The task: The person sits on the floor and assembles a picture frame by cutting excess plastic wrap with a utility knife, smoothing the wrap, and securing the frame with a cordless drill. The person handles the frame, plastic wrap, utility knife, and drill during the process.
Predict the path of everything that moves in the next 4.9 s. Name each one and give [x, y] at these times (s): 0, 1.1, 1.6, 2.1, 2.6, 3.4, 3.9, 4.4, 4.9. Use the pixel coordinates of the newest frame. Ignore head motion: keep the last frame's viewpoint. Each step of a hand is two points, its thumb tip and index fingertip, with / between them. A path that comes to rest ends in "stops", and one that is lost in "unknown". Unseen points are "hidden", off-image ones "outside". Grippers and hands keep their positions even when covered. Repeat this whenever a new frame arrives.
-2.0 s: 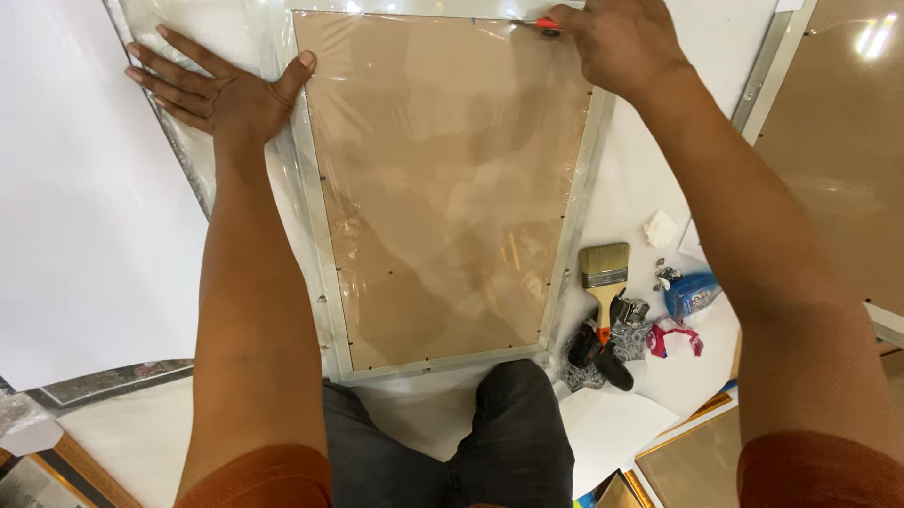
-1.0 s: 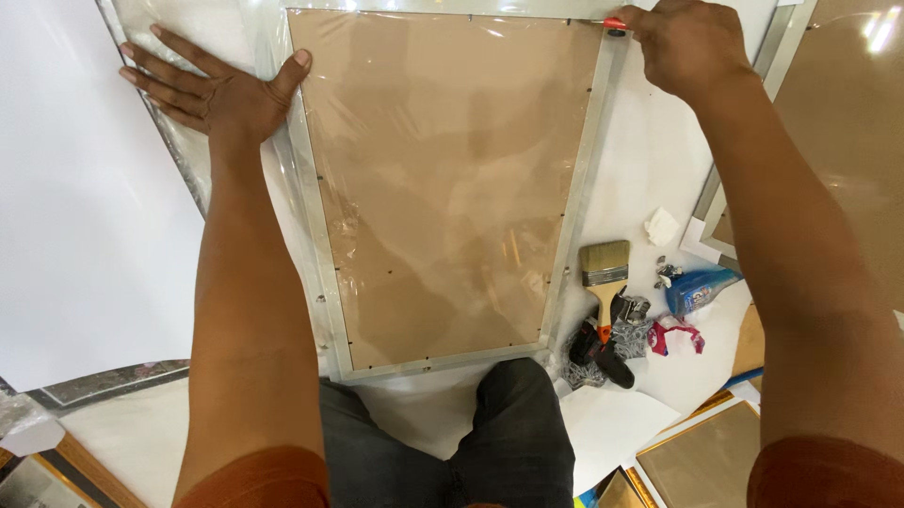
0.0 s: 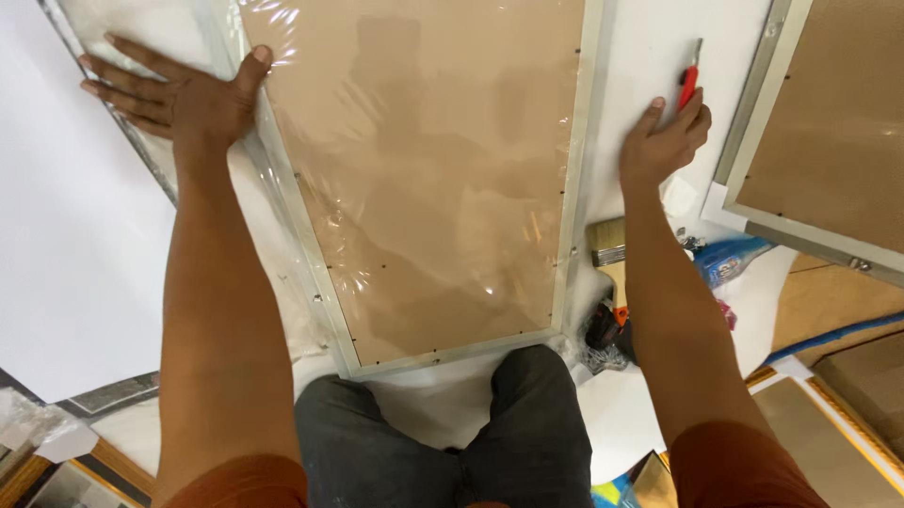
red utility knife: [689, 83] [669, 103] [663, 98] [665, 96] [665, 95] [662, 102] [665, 104] [664, 111] [659, 113]
clear plastic wrap: [431, 167] [466, 181] [440, 182] [428, 166] [436, 168] [433, 160] [447, 180] [436, 162] [430, 164]
left hand: [261, 69]/[112, 53] [553, 78]/[543, 12] [475, 66]/outside [371, 41]/[282, 2] [426, 84]/[363, 25] [537, 54]/[540, 35] [559, 83]/[549, 45] [563, 129]/[503, 74] [556, 124]/[510, 75]
right hand: [660, 104]/[703, 89] [642, 112]/[682, 102] [637, 111]/[678, 102] [644, 107]/[679, 97] [641, 106]/[680, 98] [637, 113]/[677, 104] stops

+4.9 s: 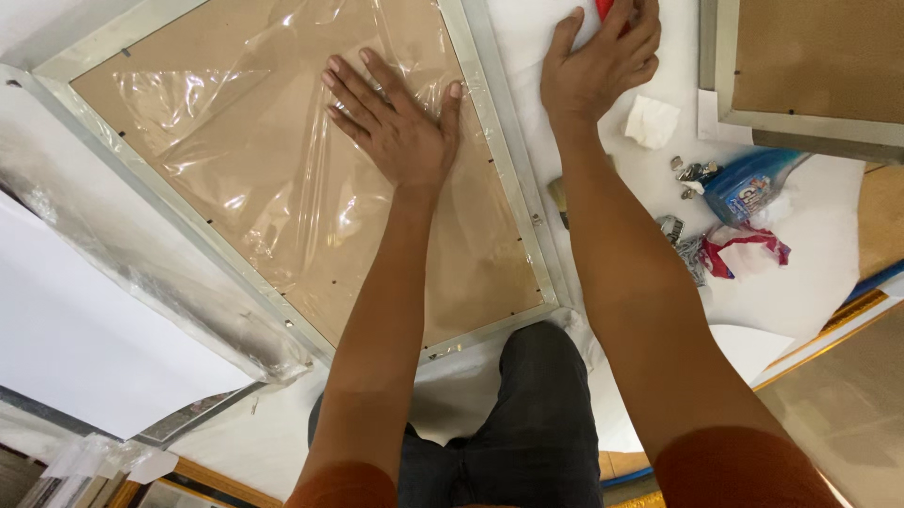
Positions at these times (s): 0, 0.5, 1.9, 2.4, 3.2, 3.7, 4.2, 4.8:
red utility knife: [605, 7] [473, 197] stops
clear plastic wrap: [339, 172] [342, 176] [339, 184] [338, 187] [343, 191] [345, 187] [355, 192] [345, 187]
left hand: [456, 80]/[362, 53] [459, 85]/[368, 58] [482, 133]/[393, 111] [462, 135]/[403, 105] [503, 181]/[419, 155] [480, 181]/[422, 151] [495, 177]/[421, 152] [473, 172]/[419, 144]
right hand: [581, 13]/outside [472, 76]/[543, 29] [496, 123]/[531, 77] unknown

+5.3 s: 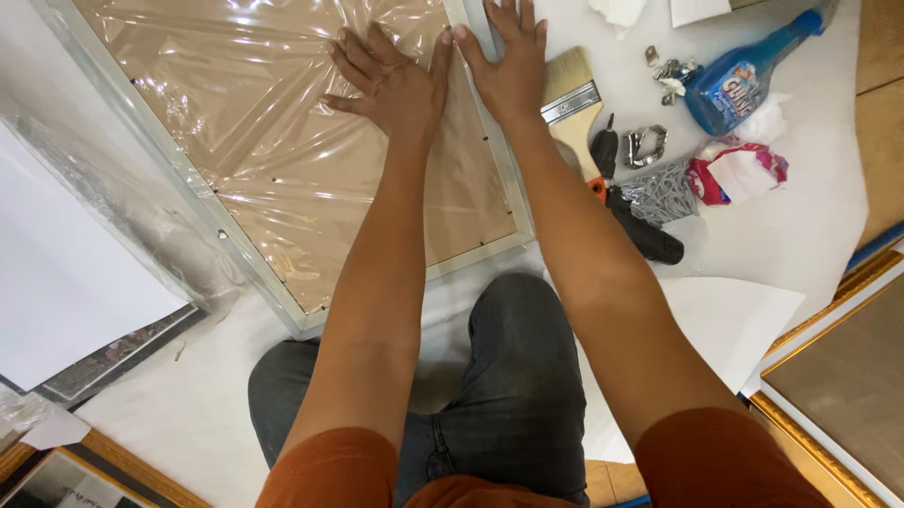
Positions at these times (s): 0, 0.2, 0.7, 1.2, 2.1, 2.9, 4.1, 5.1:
clear plastic wrap: [304, 110] [305, 114] [315, 107] [315, 107] [315, 107] [315, 107] [365, 98] [358, 112]
left hand: [450, 36]/[368, 24] [441, 37]/[371, 22] [404, 167]/[341, 130] [281, 424]/[236, 433] [249, 499]/[206, 503] [273, 364]/[216, 377] [268, 309]/[216, 340] [173, 227]/[115, 214]
right hand: [457, 30]/outside [455, 25]/outside [478, 14]/outside [383, 237]/[391, 189] [270, 384]/[269, 351] [323, 320]/[352, 305] [195, 245]/[231, 245] [173, 228]/[210, 247]

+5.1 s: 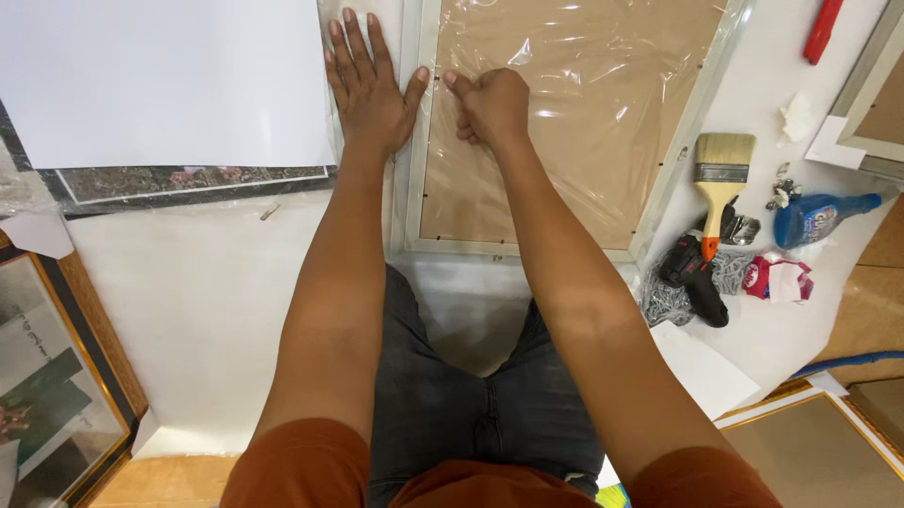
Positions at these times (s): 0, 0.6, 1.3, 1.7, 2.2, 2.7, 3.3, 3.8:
right hand: [447, 68]/[467, 108] [437, 89]/[461, 119] [445, 66]/[459, 108] [442, 59]/[463, 113] [447, 64]/[462, 108] [439, 81]/[468, 71] [438, 77]/[445, 74] [458, 73]/[462, 64]

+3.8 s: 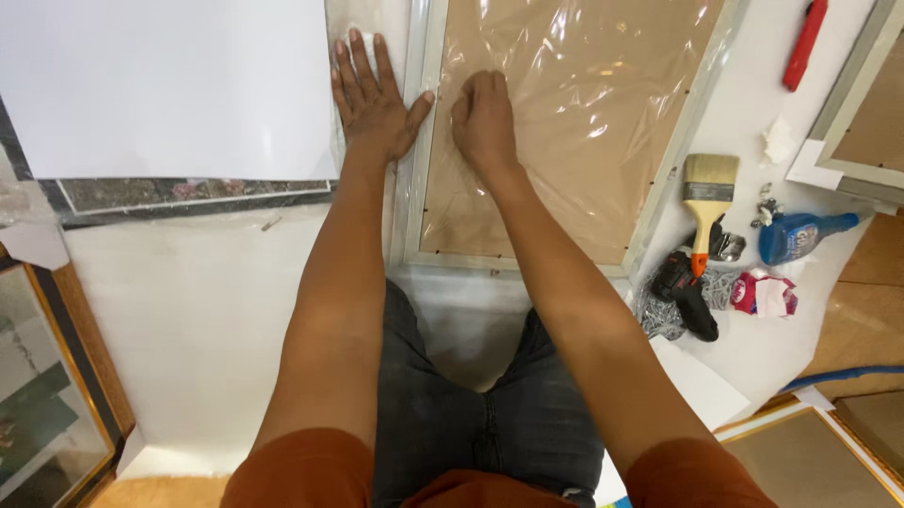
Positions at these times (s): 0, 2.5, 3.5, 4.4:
clear plastic wrap: [572, 99] [570, 86] [530, 347] [522, 273]
left hand: [435, 91]/[374, 34] [444, 93]/[369, 32] [491, 329]/[493, 317] [480, 296]/[481, 281]
right hand: [466, 97]/[470, 89] outside [478, 412]/[478, 400] [546, 298]/[569, 251]

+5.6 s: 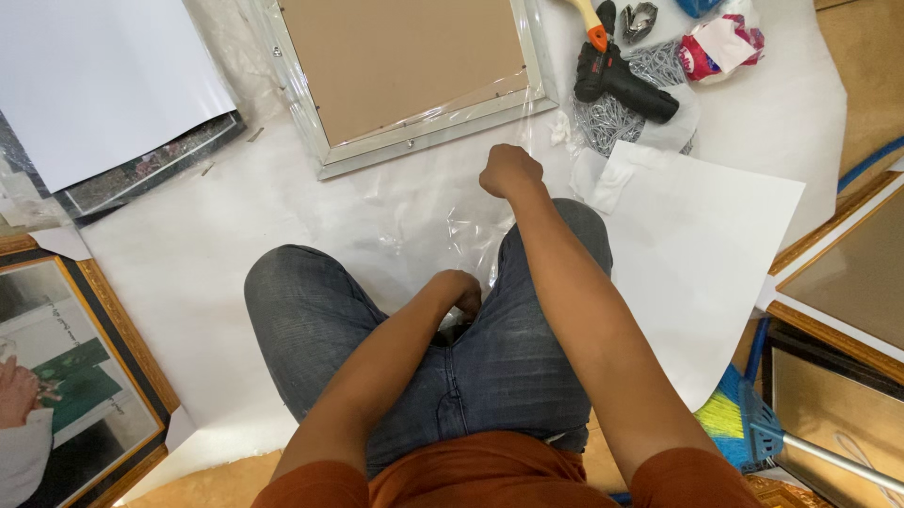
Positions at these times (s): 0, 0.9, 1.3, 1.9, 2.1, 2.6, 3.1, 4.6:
left hand: [455, 321]/[462, 317] [452, 325]/[454, 316] [452, 328]/[453, 318] [444, 256]/[435, 229] [356, 246]/[338, 217] [351, 204]/[338, 175] [367, 142]/[367, 137] [373, 144]/[372, 137]
right hand: [503, 180]/[500, 177] [505, 126]/[512, 132] [527, 146]/[533, 156] [595, 205]/[590, 205] [604, 248]/[596, 246] [537, 197]/[541, 188] [399, 111]/[394, 106] [400, 132]/[386, 97]

